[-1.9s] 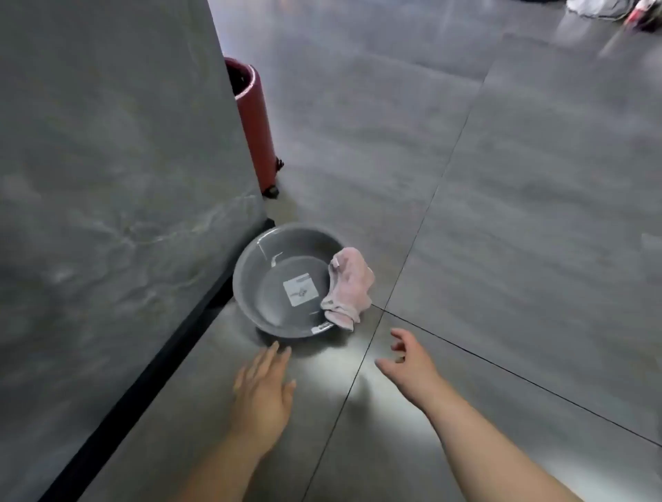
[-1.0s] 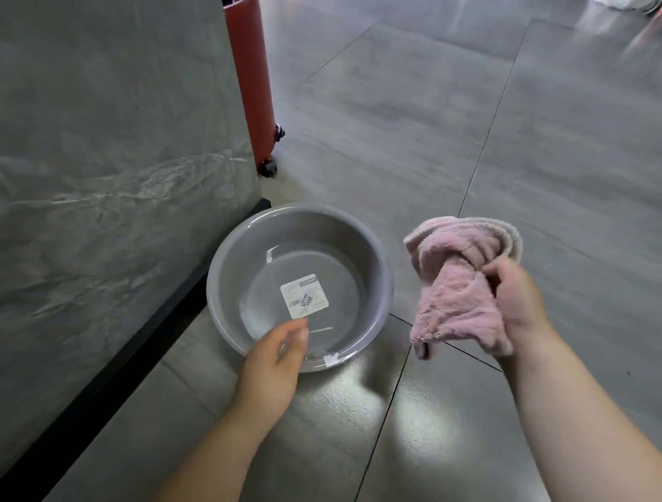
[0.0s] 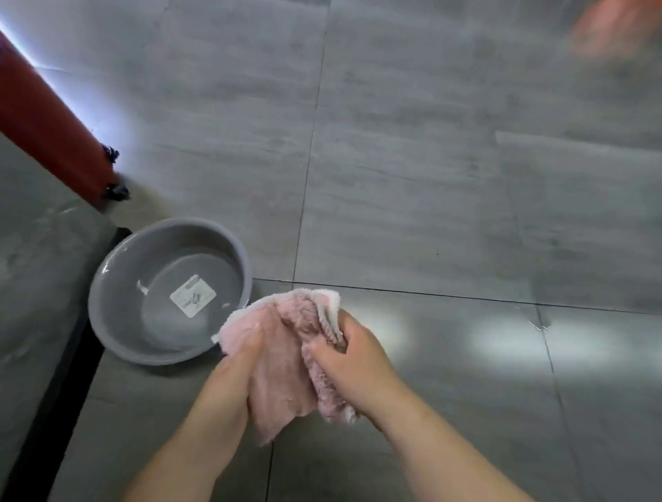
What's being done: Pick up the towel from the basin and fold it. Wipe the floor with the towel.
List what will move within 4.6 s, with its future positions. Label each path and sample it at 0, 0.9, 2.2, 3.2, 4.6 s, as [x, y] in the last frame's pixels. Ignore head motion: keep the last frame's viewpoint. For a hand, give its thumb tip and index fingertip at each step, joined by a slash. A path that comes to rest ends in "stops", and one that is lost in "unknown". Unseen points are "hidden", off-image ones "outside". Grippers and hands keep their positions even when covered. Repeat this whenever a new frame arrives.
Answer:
pink towel: [288, 357] hidden outside outside [586, 311]

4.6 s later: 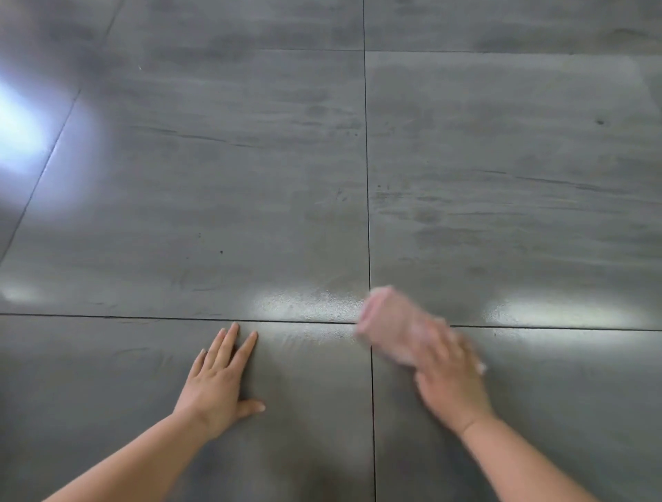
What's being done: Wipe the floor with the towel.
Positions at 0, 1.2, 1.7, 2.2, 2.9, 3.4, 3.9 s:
pink towel: [410, 333] [410, 267] [393, 312] [293, 314] [385, 302] [414, 378] hidden
left hand: [270, 393]/[244, 316] [206, 341]/[181, 298] [225, 335]/[188, 302] [218, 337]/[191, 299] [221, 332]/[186, 300] unknown
right hand: [424, 368]/[410, 332] [396, 296]/[407, 274] [398, 329]/[397, 307] [313, 336]/[302, 304] [386, 327]/[392, 310] [432, 406]/[418, 379] unknown

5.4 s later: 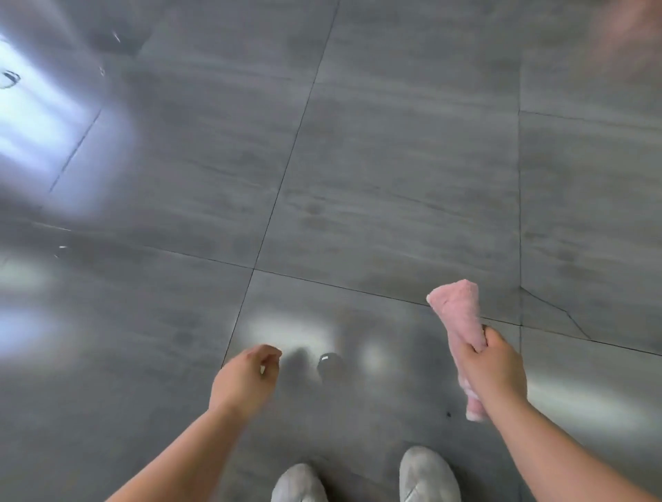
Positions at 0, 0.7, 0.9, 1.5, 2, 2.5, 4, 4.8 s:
pink towel: [465, 340] [316, 364] [347, 309] [337, 265] [350, 269] [387, 280] [254, 362] [381, 288]
left hand: [272, 349]/[281, 344] [255, 378]/[230, 351] [258, 378]/[232, 350] [260, 396]/[230, 350] [258, 397]/[227, 352] [257, 392]/[227, 353] [214, 374]/[193, 356] [258, 360]/[239, 345]
right hand: [463, 337]/[466, 350] [326, 372]/[317, 369] [343, 320]/[340, 308] [326, 279]/[325, 256] [341, 281]/[339, 263] [380, 295]/[380, 277] [273, 367]/[260, 372] [378, 309]/[379, 287]

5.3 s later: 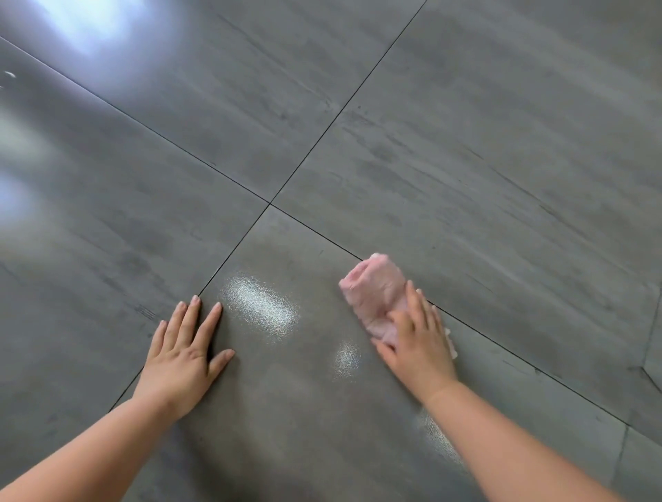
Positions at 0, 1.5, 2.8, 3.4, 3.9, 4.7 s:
pink towel: [388, 307] hidden outside [32, 14] outside outside

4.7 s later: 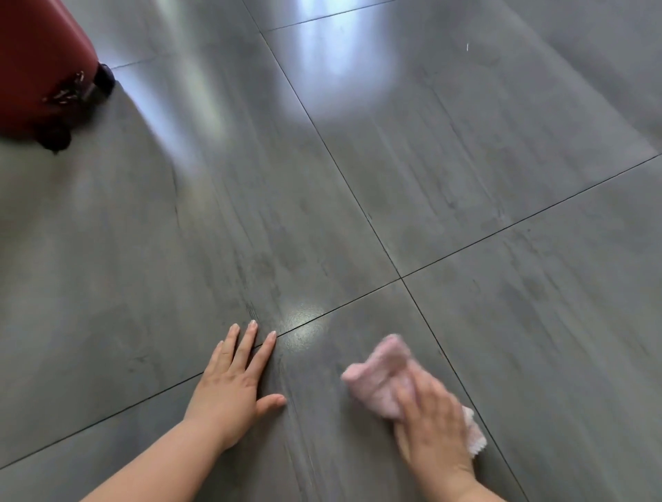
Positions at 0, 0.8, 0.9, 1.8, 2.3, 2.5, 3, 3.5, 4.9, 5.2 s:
pink towel: [403, 391] [394, 335] [421, 322] hidden hidden hidden outside outside outside [606, 160]
left hand: [286, 367]/[262, 345] [295, 381]/[275, 356] [293, 378]/[273, 357] unknown
right hand: [396, 416]/[393, 374] [387, 358]/[388, 324] [411, 341]/[414, 310] unknown

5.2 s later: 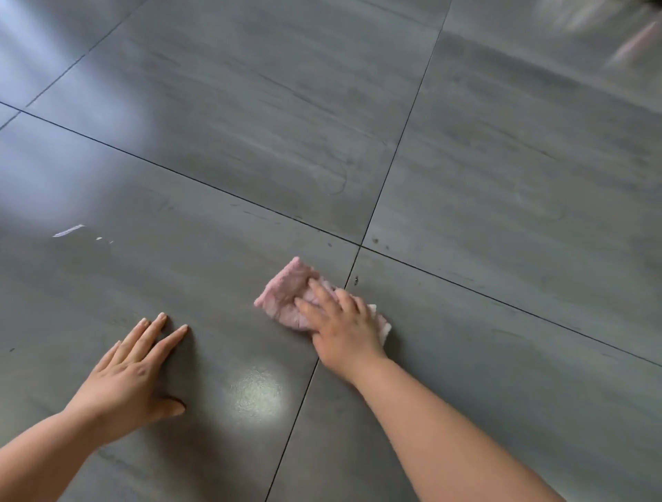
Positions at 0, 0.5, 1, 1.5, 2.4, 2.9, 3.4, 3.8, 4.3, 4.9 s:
pink towel: [313, 305] [284, 307] [277, 298] [259, 309] [255, 349] [246, 343] [217, 308] [173, 213] [124, 207] [101, 247]
left hand: [194, 394]/[176, 307] [206, 380]/[183, 304] [196, 388]/[168, 307] [167, 389]/[107, 325] [145, 401]/[98, 326] [146, 395]/[97, 323] [91, 367]/[22, 328] [29, 368]/outside [23, 368]/outside outside
right hand: [320, 334]/[305, 313] [288, 351]/[273, 321] [281, 305]/[259, 274] [270, 355]/[253, 322] [253, 417]/[239, 347] [263, 395]/[226, 346] [231, 338]/[206, 309] [152, 230]/[161, 194] [100, 223]/[109, 195] [77, 266]/[81, 234]

